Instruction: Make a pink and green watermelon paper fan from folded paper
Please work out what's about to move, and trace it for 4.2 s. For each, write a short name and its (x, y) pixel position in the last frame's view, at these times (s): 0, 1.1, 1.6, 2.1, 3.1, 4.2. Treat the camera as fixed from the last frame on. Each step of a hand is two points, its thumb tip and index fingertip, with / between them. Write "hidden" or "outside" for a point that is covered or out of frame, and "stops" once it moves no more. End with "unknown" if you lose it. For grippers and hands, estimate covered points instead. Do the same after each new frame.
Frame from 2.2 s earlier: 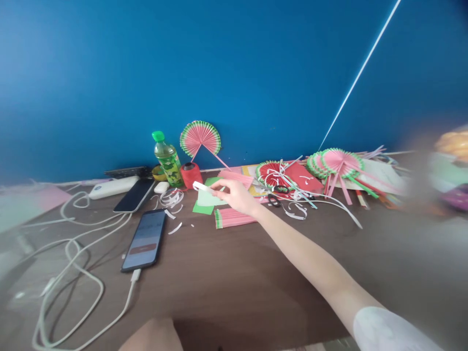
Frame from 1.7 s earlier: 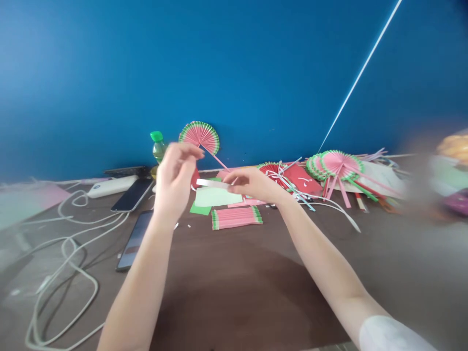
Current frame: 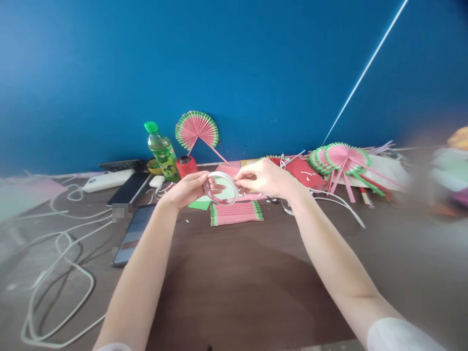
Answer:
white double-sided tape roll: (222, 187) (221, 189) (224, 179) (220, 187) (220, 181) (200, 182)
strip of white tape: hidden hidden hidden hidden (230, 178) (246, 168)
left hand: (210, 177)/(210, 185) (214, 182)/(214, 190) (216, 182)/(215, 191) (219, 183)/(219, 190) (217, 174)/(210, 184) (205, 183)/(204, 190)
right hand: (239, 183)/(237, 189) (243, 170)/(239, 174) (243, 165)/(242, 176) (241, 163)/(243, 167) (231, 178)/(234, 180) (246, 160)/(249, 166)

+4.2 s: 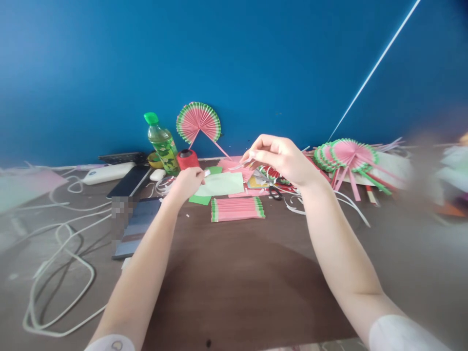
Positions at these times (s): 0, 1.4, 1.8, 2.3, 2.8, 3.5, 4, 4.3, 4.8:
white double-sided tape roll: (200, 176) (189, 195) stops
pleated pink paper with green edges: (238, 208) (230, 176) (225, 166) (219, 163) (219, 164) (216, 166) (215, 165) (218, 165) (222, 165)
strip of white tape: (249, 162) (252, 169) (234, 172) (227, 173) (223, 174) (222, 177) (221, 179) (224, 177) (225, 178)
left hand: (205, 177)/(204, 184) (237, 179)/(237, 179) (232, 170)/(234, 163) (225, 165)/(231, 158) (222, 165)/(227, 162) (222, 165)/(222, 168) (219, 163)/(221, 164) (219, 176)/(221, 164) (231, 189)/(233, 160)
right hand: (249, 153)/(251, 159) (250, 166)/(255, 159) (235, 184)/(238, 160) (228, 188)/(230, 161) (226, 186)/(223, 163) (227, 187)/(219, 169) (227, 185)/(217, 169) (228, 187)/(221, 165) (227, 191)/(225, 167)

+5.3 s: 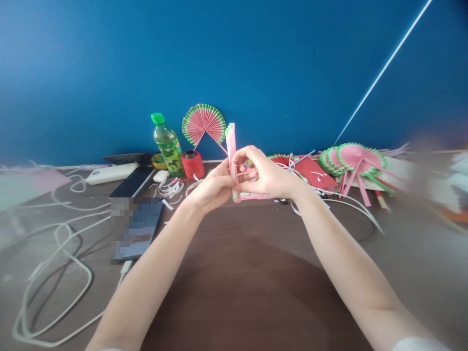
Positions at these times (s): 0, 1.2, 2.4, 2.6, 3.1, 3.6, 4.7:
white double-sided tape roll: (196, 193) (196, 193) (201, 192) (207, 183) (222, 178) (222, 177) (229, 182)
pleated pink paper with green edges: (233, 163) (241, 168) (246, 201) stops
left hand: (239, 187)/(244, 160) (248, 195)/(256, 150) (204, 202)/(202, 197) (211, 192)/(207, 189) (230, 182)/(222, 181) (232, 177)/(224, 178) (233, 178)/(238, 177)
right hand: (235, 191)/(235, 168) (239, 168)/(244, 160) (244, 194)/(241, 178) (242, 187)/(246, 172) (234, 174)/(223, 170) (232, 175)/(229, 171) (237, 169)/(239, 167)

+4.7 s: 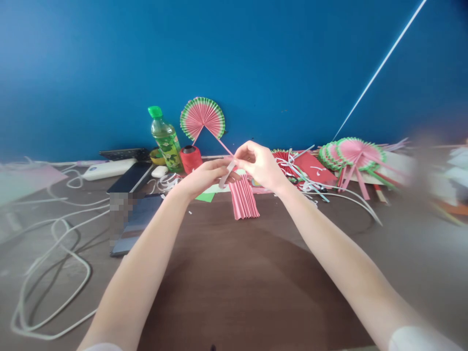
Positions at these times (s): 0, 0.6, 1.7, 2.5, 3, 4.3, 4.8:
white double-sided tape roll: (227, 174) (232, 168) (225, 159) (226, 159) (224, 157) (219, 155) (218, 155)
left hand: (231, 171)/(237, 170) (239, 166)/(233, 167) (230, 162)/(229, 168) (230, 159)/(229, 166) (229, 159)/(227, 165) (228, 160)/(227, 163) (231, 165)/(231, 166)

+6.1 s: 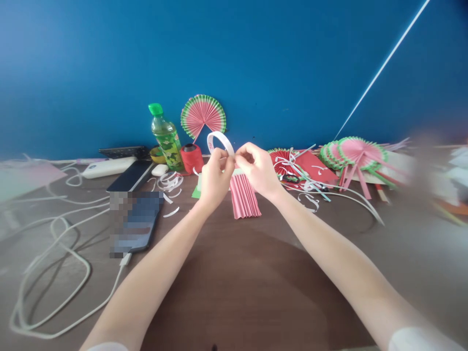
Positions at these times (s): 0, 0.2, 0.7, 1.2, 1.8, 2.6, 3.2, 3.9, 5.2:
white double-sided tape roll: (221, 149) (226, 154) (227, 159) (231, 158) (227, 162) (228, 162) (222, 164) (233, 171) (207, 181)
strip of white tape: hidden hidden hidden hidden hidden hidden hidden (237, 162) (244, 171)
left hand: (231, 160)/(227, 165) (231, 157)/(228, 163) (235, 160)/(234, 165) (232, 160)/(233, 164) (226, 158)/(229, 162) (234, 160)/(237, 156) (226, 158)/(233, 155) (237, 168)/(243, 169) (212, 187)/(215, 186)
right hand: (238, 158)/(240, 163) (238, 156)/(241, 161) (241, 155)/(242, 163) (237, 157)/(238, 158) (235, 161)/(237, 166) (234, 160)/(238, 164) (234, 163)/(234, 152) (239, 155)/(240, 142) (232, 191)/(235, 163)

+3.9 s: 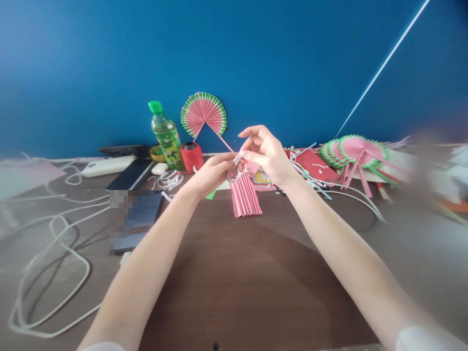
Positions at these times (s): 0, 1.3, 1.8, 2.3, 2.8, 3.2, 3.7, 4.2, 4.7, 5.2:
white double-sided tape roll: (234, 169) (207, 179) (209, 182) hidden hidden hidden (201, 188) stops
pleated pink paper with green edges: (245, 195) (244, 196) (228, 203) (227, 200) (231, 173) (228, 169) (234, 170) (235, 170) (237, 171) (238, 172)
strip of white tape: (238, 159) (245, 169) (245, 162) (245, 154) (246, 145) (252, 137) (243, 143) (243, 144) stops
left hand: (238, 165)/(243, 167) (212, 185)/(215, 185) (214, 181)/(214, 180) (223, 198)/(224, 201) (239, 175)/(228, 173) (232, 170)/(231, 170) (240, 164)/(242, 168) (241, 169)/(241, 161) (245, 171)/(241, 161) (247, 172)/(241, 161)
right hand: (239, 152)/(241, 139) (233, 189)/(235, 161) (245, 184)/(231, 151) (239, 191)/(229, 155) (240, 167)/(250, 127) (247, 150)/(253, 120) (242, 153)/(240, 137) stops

